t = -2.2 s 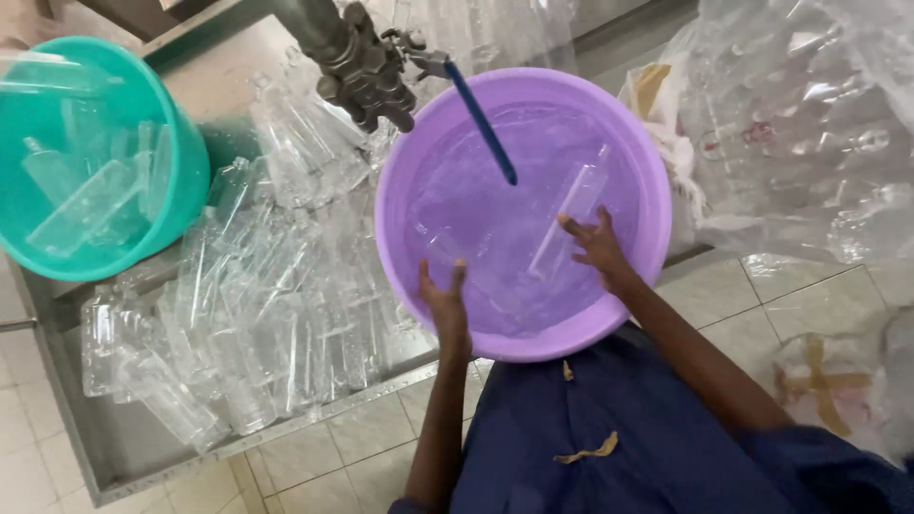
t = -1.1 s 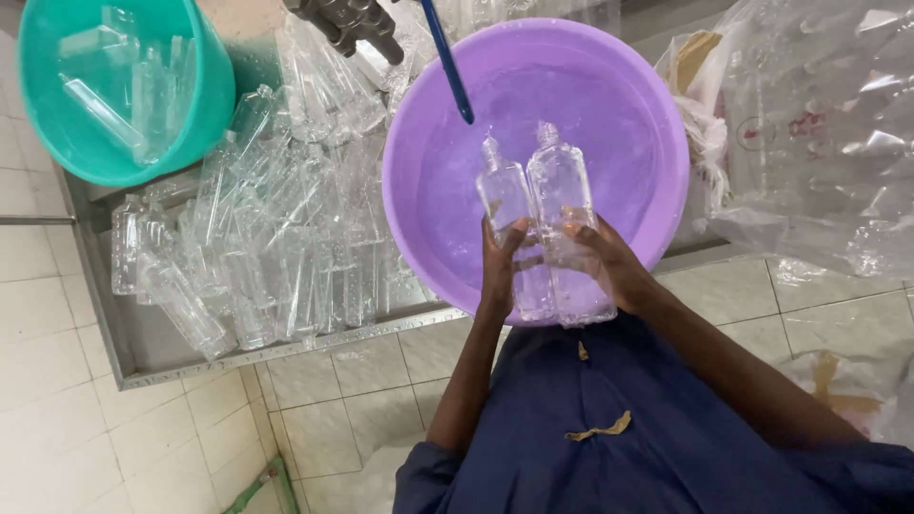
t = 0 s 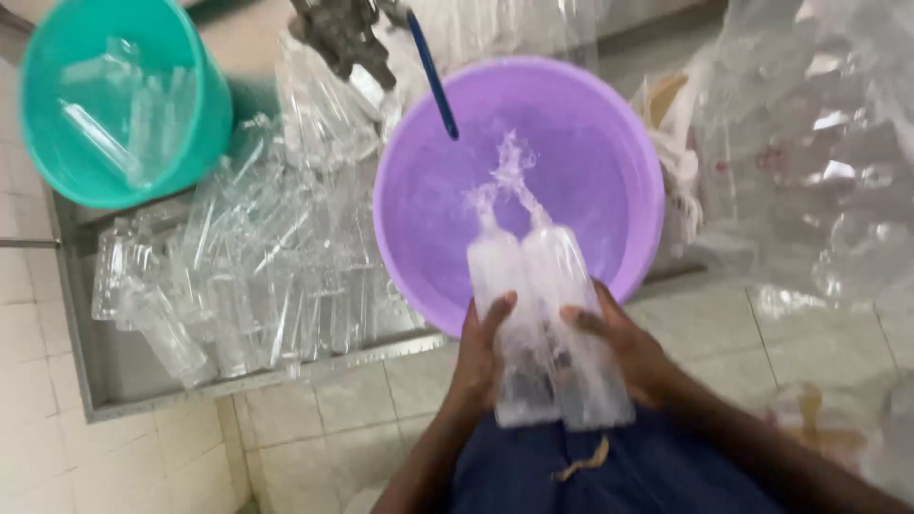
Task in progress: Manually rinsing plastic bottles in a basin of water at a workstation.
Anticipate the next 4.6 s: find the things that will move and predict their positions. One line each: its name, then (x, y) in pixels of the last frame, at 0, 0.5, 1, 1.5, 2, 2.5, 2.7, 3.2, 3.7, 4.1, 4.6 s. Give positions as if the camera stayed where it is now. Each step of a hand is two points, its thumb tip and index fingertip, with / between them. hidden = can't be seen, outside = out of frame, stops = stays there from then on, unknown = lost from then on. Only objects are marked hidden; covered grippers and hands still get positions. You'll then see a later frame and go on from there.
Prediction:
clear plastic bottle: (508, 321) (533, 325) (548, 315) (563, 337) (509, 298) (479, 292) (474, 289) (475, 297) (482, 302) (444, 289) (327, 280)
clear plastic bottle: (574, 321) (593, 322) (612, 297) (632, 321) (584, 290) (560, 285) (556, 280) (572, 292) (569, 290) (522, 266) (360, 253)
left hand: (531, 265)/(498, 251) (561, 272)/(528, 267) (553, 301)/(564, 302) (540, 286)/(577, 303) (487, 257)/(523, 270) (450, 247)/(500, 257) (444, 248)/(489, 259) (443, 257)/(493, 272) (440, 264)/(492, 272) (401, 261)/(463, 255) (290, 288)/(328, 233)
right hand: (544, 288)/(551, 258) (563, 287)/(559, 273) (616, 299)/(595, 279) (622, 260)/(597, 264) (605, 247)/(562, 273) (580, 248)/(523, 269) (572, 246)/(508, 275) (593, 258)/(534, 283) (585, 253)/(526, 278) (528, 246)/(536, 225) (345, 272)/(357, 218)

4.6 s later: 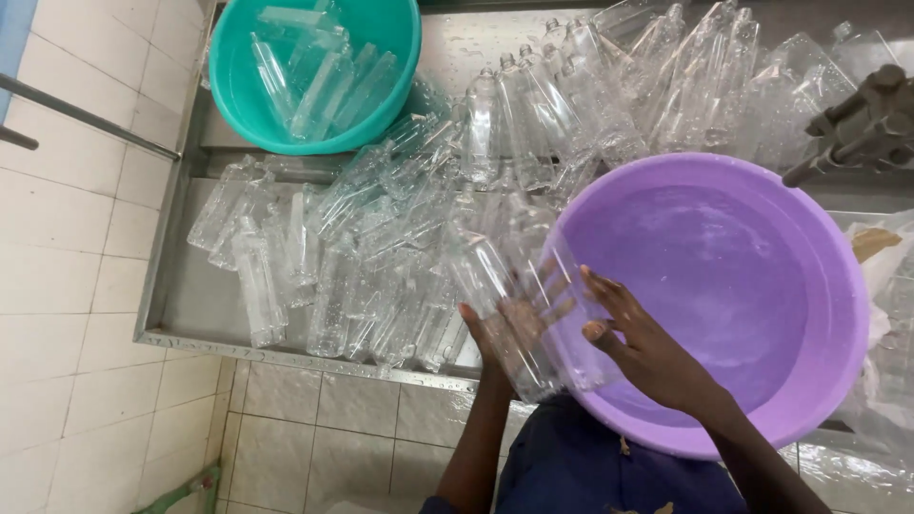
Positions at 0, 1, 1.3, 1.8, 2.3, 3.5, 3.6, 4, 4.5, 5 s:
clear plastic bottle: hidden hidden hidden hidden hidden (621, 273) (622, 274) (602, 278) (615, 277) (603, 289)
clear plastic bottle: hidden hidden hidden hidden hidden (870, 268) (870, 268) (870, 268) (806, 278) (753, 286)
clear plastic bottle: hidden hidden hidden hidden hidden (864, 313) (887, 309) outside (740, 230) (765, 248)
left hand: (459, 307)/(515, 265) (437, 146)/(458, 130) (733, 305)/(748, 293) outside outside (643, 198)/(611, 185) (653, 224)/(605, 197) (631, 258)/(559, 233) (636, 250)/(570, 238) (642, 266)/(561, 250)
right hand: (582, 326)/(581, 269) (839, 422)/(836, 400) outside outside outside (827, 331)/(894, 326) (849, 331)/outside outside (736, 281)/(778, 227) (716, 289)/(751, 242)

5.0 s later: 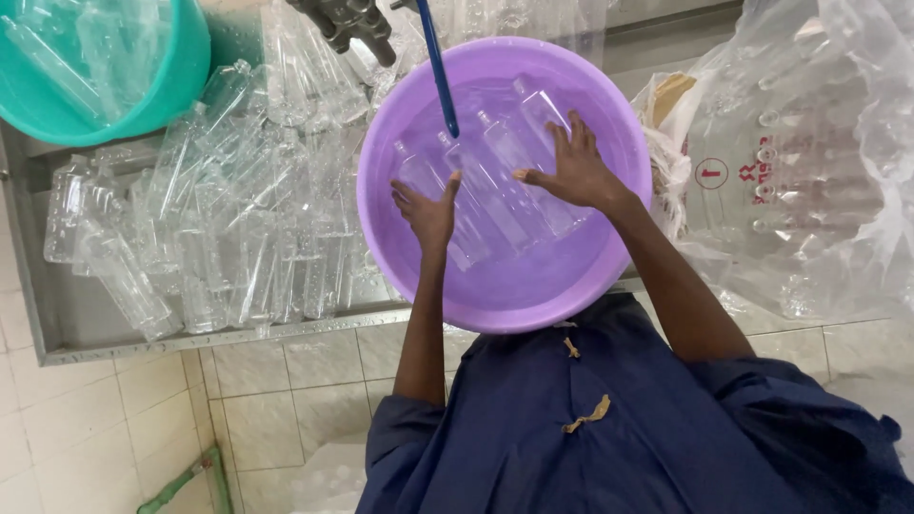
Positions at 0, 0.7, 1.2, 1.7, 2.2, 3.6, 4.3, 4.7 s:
clear plastic bottle: (440, 207) (455, 207) (438, 201) (439, 200) (434, 182) (442, 174) stops
clear plastic bottle: (488, 193) (494, 197) (475, 189) (474, 184) (473, 169) (478, 163) stops
clear plastic bottle: (528, 174) (532, 177) (510, 172) (507, 168) (509, 153) stops
clear plastic bottle: (554, 131) (569, 154) (548, 150) (545, 150) (549, 142) stops
left hand: (465, 176)/(395, 178) (508, 186)/(460, 162) (491, 181)/(445, 162) (492, 185)/(446, 165) (495, 187)/(452, 163) (497, 178)/(450, 152) stops
right hand: (516, 183)/(548, 128) (517, 184)/(543, 133) (500, 186)/(518, 135) (495, 185)/(515, 138) (502, 180)/(522, 137) stops

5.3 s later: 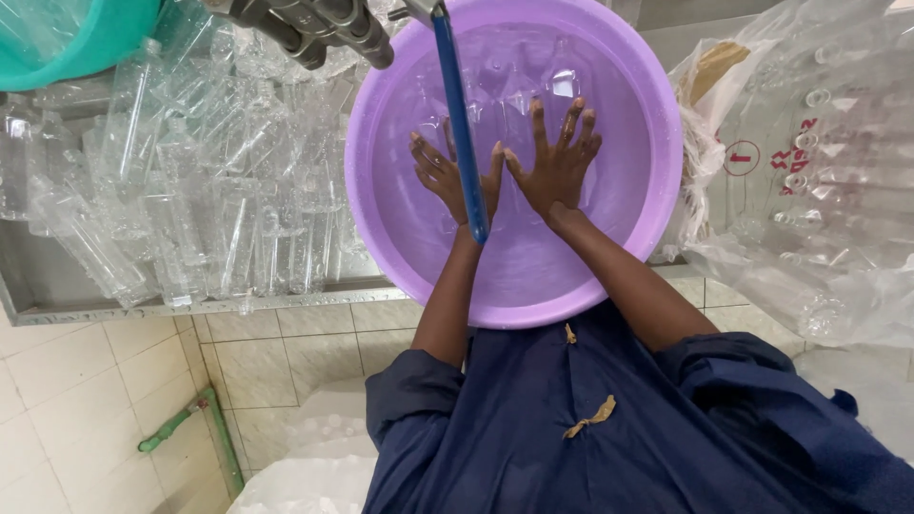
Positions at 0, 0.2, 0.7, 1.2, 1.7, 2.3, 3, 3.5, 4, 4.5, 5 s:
clear plastic bottle: (436, 143) (434, 144) (434, 147) (434, 146) (434, 147) (432, 146) (431, 148) (421, 154) (454, 189) (510, 210) (528, 306)
clear plastic bottle: (478, 134) (477, 133) (477, 136) (477, 135) (477, 136) (476, 135) (476, 138) (455, 175) stops
clear plastic bottle: (521, 128) (521, 127) (520, 129) (519, 129) (519, 126) (516, 127) (513, 130) (495, 136) stops
clear plastic bottle: (570, 107) (568, 108) (567, 109) (566, 109) (565, 110) (560, 112) (559, 114) (557, 114) (565, 152) (574, 210) (601, 296)
left hand: (500, 146)/(442, 123) (500, 144)/(439, 124) (500, 145)/(428, 136) (501, 144)/(437, 129) (498, 141)/(450, 122) (497, 145)/(442, 128) (494, 146)/(439, 131) (450, 158)/(390, 148) (441, 178)/(451, 183) (501, 203)/(486, 186) (523, 273)/(520, 237)
right hand: (505, 152)/(538, 103) (504, 150)/(538, 103) (497, 150)/(538, 105) (497, 148)/(538, 105) (499, 149)/(537, 104) (499, 150)/(534, 106) (495, 149)/(532, 105) (538, 137)/(583, 92) (566, 164)/(580, 121) (612, 264)/(589, 165) (611, 291)/(586, 263)

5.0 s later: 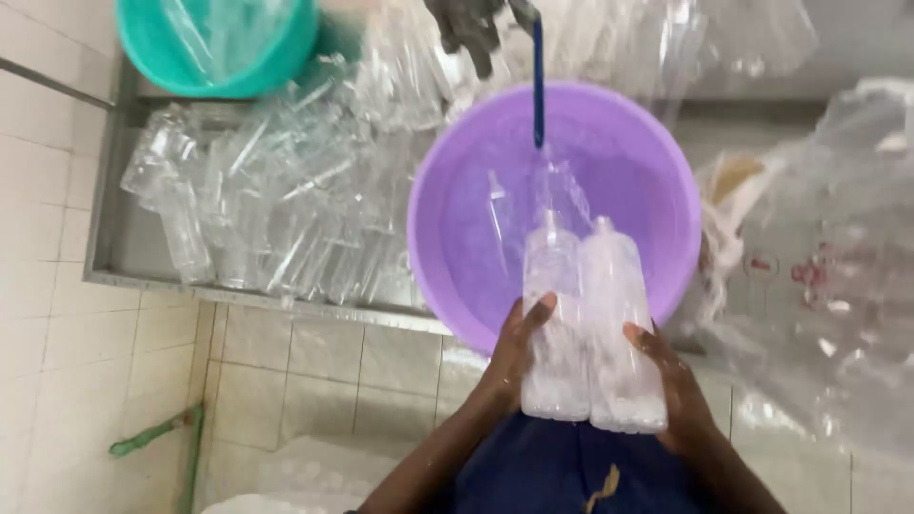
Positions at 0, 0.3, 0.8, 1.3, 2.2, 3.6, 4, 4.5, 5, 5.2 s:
clear plastic bottle: (553, 321) (547, 293) (558, 331) (567, 324) (528, 311) (487, 322) (486, 310) (454, 274) (438, 241) (434, 245)
clear plastic bottle: (620, 328) (611, 296) (620, 334) (639, 327) (599, 314) (550, 320) (544, 309) (512, 270) (493, 246) (489, 248)
left hand: (555, 280)/(555, 267) (547, 267)/(568, 265) (550, 310)/(562, 305) (548, 304)/(543, 302) (505, 277)/(541, 289) (459, 276)/(502, 297) (450, 284)/(514, 277) (413, 245)/(472, 236) (406, 213)/(469, 219) (405, 215)/(463, 217)
right hand: (630, 318)/(610, 302) (633, 307)/(614, 289) (623, 353)/(622, 294) (691, 371)/(657, 372) (643, 368)/(631, 309) (578, 303)/(578, 275) (568, 280)/(563, 265) (596, 323)/(609, 299) (595, 309)/(593, 298) (597, 300)/(594, 298)

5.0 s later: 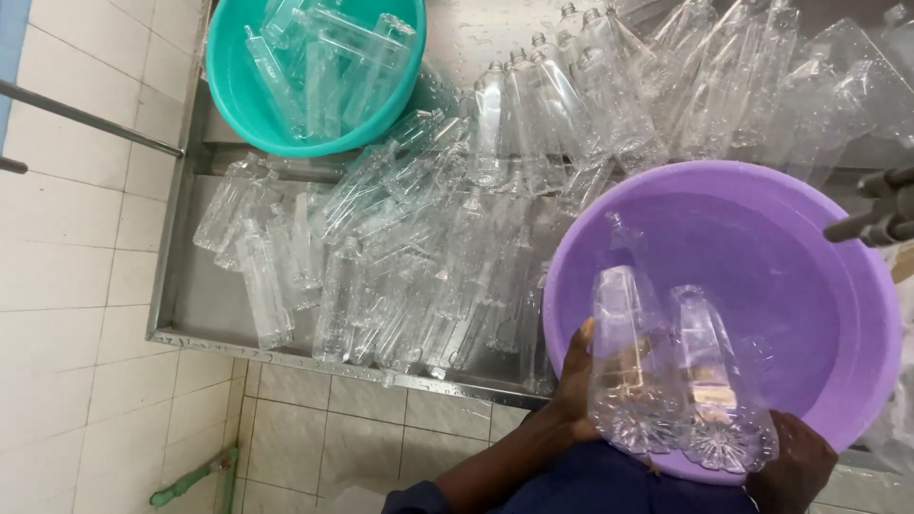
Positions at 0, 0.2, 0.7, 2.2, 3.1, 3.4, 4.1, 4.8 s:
clear plastic bottle: (630, 360) (624, 363) (332, 117) hidden hidden hidden hidden hidden
clear plastic bottle: (676, 387) (676, 387) (676, 387) (609, 323) (686, 379) (693, 394) (724, 432) (699, 394)
clear plastic bottle: (630, 254) (630, 254) (630, 254) (614, 258) (735, 374) (736, 394) (749, 411) (760, 384)
clear plastic bottle: (715, 378) (712, 381) (359, 117) hidden hidden hidden hidden hidden
left hand: (590, 325)/(664, 333) (580, 323)/(660, 333) (331, 113)/(336, 105) (652, 333)/(596, 323) (694, 364)/(661, 349) (699, 365)/(676, 345) (734, 431)/(737, 422) (715, 402)/(714, 389)
right hand: (760, 410)/(754, 395) (764, 401)/(754, 395) (758, 412)/(740, 407) (633, 321)/(648, 263) (777, 386)/(749, 370) (792, 393)/(762, 377) (798, 445)/(757, 428) (826, 447)/(761, 423)

